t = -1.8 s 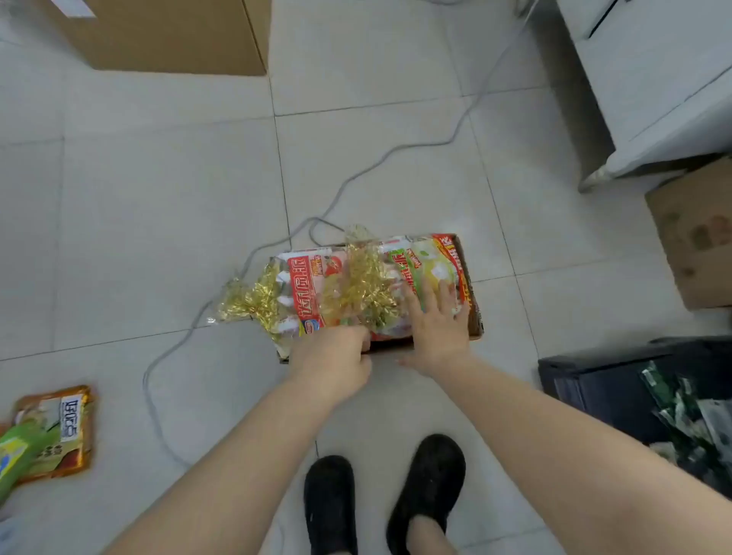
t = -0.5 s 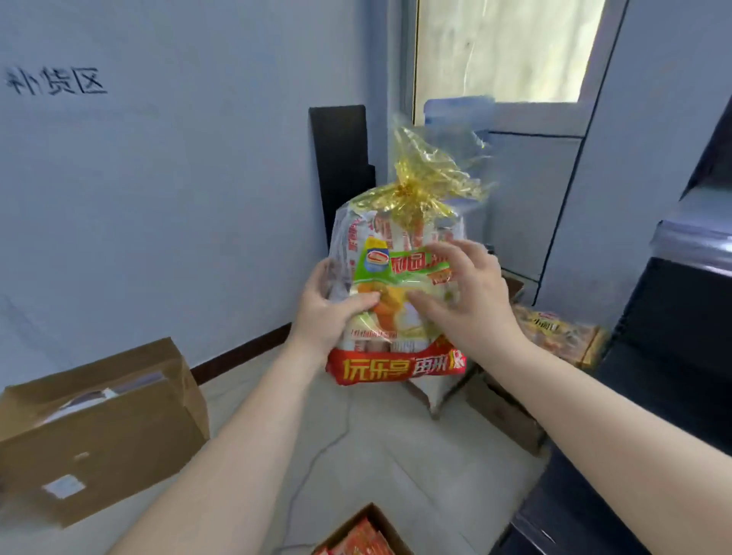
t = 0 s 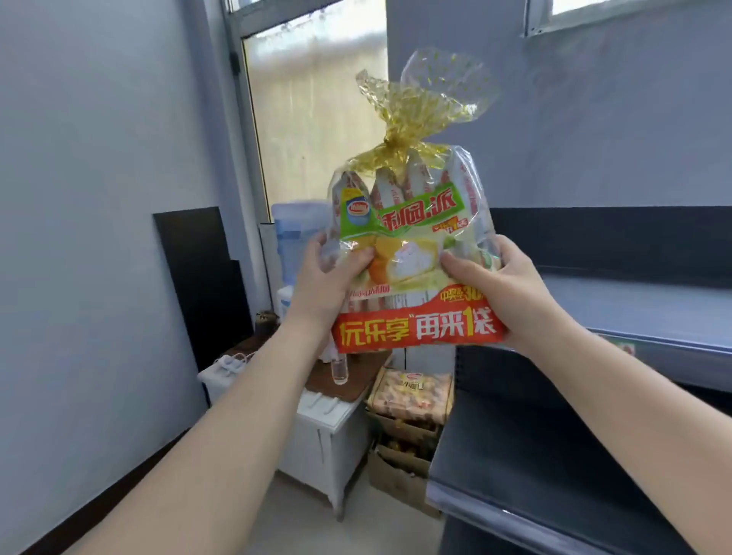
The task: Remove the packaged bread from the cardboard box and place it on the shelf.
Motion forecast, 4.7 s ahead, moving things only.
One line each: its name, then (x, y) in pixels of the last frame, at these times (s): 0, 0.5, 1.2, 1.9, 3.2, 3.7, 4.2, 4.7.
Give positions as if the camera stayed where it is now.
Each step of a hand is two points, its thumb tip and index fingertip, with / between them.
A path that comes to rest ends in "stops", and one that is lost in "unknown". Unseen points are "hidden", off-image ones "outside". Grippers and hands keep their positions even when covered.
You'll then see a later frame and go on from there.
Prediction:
green-label bread bag with gold tie: (414, 246) (597, 183) (578, 221) (606, 235) hidden hidden hidden hidden
red-label bread bag with gold tie: hidden hidden hidden hidden outside outside outside (219, 328)
left hand: (377, 248)/(341, 229) (572, 215)/(529, 175) (559, 239)/(543, 212) (441, 305)/(422, 290) outside outside outside (199, 337)/(145, 326)
right hand: (440, 260)/(454, 243) (593, 215)/(623, 192) (574, 256)/(615, 235) (462, 301)/(460, 289) outside outside outside/(161, 524) (218, 339)/(256, 312)

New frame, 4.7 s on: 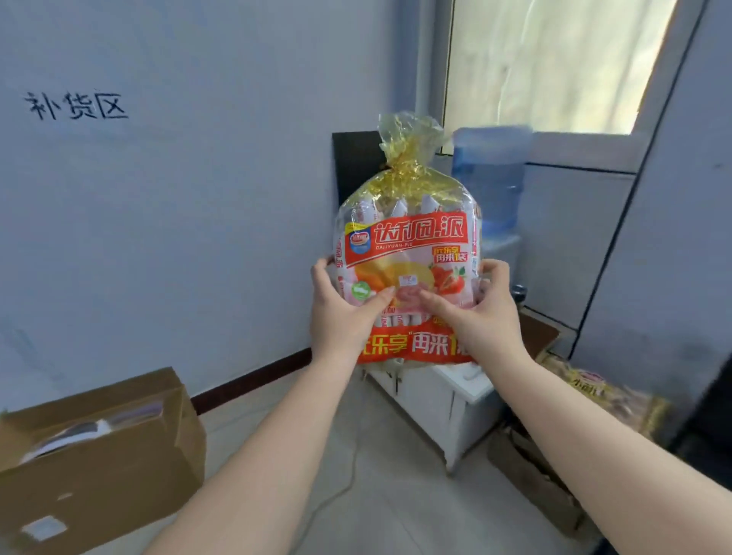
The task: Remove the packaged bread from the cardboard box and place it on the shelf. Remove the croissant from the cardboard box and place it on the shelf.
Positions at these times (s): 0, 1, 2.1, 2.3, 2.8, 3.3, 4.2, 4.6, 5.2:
red-label bread bag with gold tie: (409, 272) outside outside stops
yellow croissant pack: outside outside outside outside outside outside outside (286, 434) outside
left hand: (394, 282)/(337, 254) outside outside outside/(707, 255) (295, 530)/(292, 513) outside outside (278, 468)/(227, 470) outside

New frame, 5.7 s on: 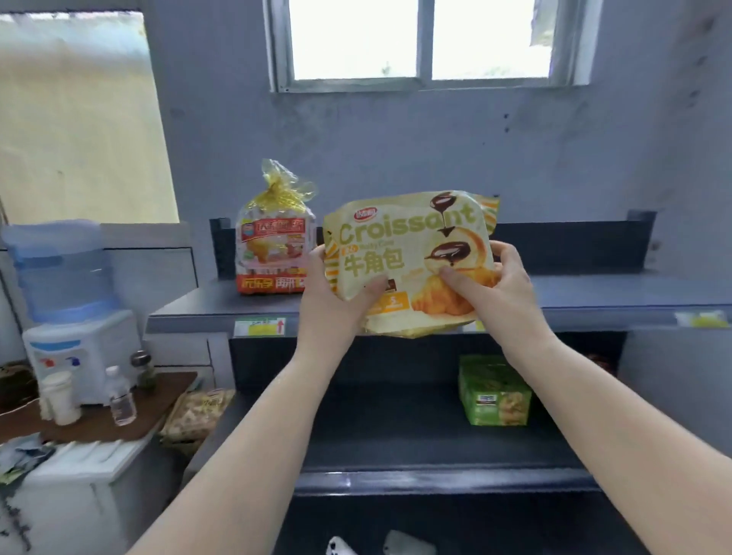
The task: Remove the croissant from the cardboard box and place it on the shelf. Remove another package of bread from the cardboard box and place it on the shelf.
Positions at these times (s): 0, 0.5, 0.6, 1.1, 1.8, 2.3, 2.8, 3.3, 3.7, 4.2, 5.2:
yellow croissant pack: (409, 263) (575, 235) (589, 230) (621, 225) (574, 257) (566, 253) (566, 253) hidden hidden hidden hidden
left hand: (385, 273)/(342, 240) (566, 235)/(531, 213) (580, 229)/(548, 209) (632, 223)/(608, 212) (610, 242)/(591, 235) (589, 234)/(565, 225) (480, 276)/(465, 270) (246, 499)/(214, 504) outside outside outside
right hand: (441, 261)/(473, 237) (616, 234)/(650, 218) (631, 228)/(662, 213) (671, 225)/(694, 216) (632, 255)/(642, 243) (639, 243)/(649, 243) (499, 273)/(488, 264) (286, 460)/(271, 448) outside outside outside

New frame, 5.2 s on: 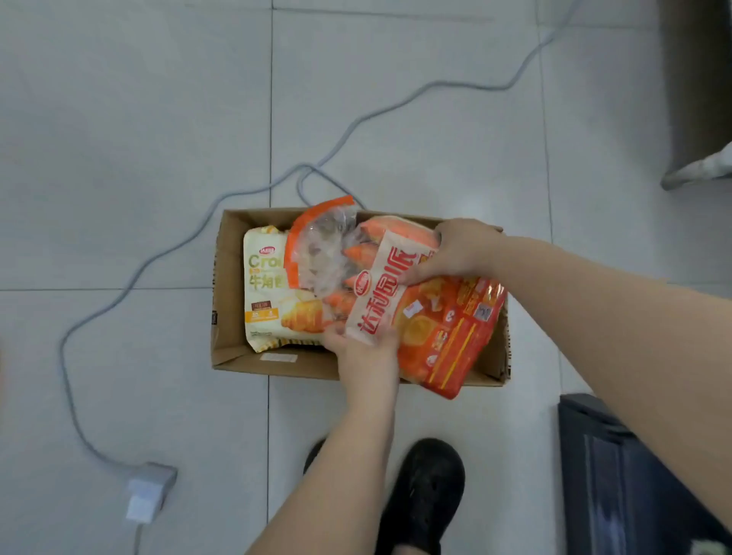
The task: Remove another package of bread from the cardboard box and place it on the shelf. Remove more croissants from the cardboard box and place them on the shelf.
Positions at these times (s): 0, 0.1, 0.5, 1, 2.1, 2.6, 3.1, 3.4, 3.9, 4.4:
orange bread bag: (414, 300) (419, 285) hidden hidden hidden hidden hidden hidden hidden hidden
yellow croissant pack: (278, 288) (278, 288) (278, 288) (278, 288) (278, 288) (278, 288) (278, 288) (278, 288) (278, 288) (294, 283)
left hand: (391, 329)/(350, 323) (384, 307)/(332, 292) unknown
right hand: (394, 279)/(423, 259) (403, 262)/(427, 236) unknown

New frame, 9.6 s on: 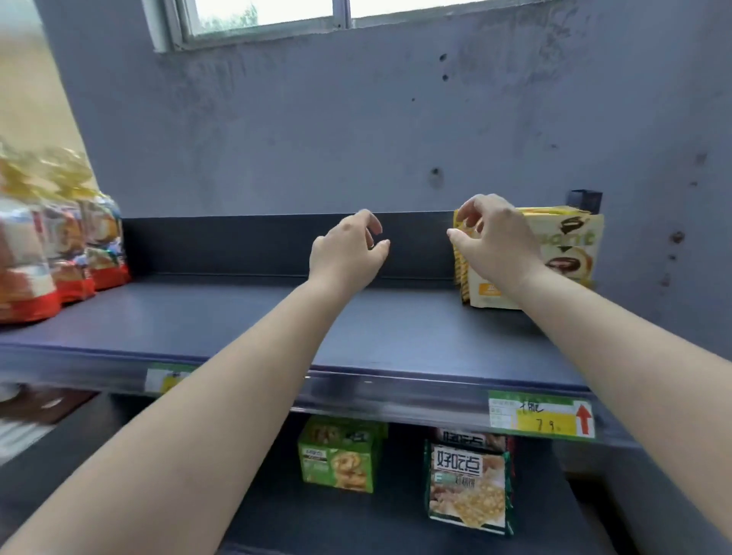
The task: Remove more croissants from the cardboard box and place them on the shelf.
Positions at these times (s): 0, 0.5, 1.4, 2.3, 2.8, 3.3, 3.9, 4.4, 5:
left hand: (385, 235)/(377, 231) outside outside outside outside outside outside outside outside
right hand: (451, 225)/(457, 216) outside outside outside outside outside outside outside outside

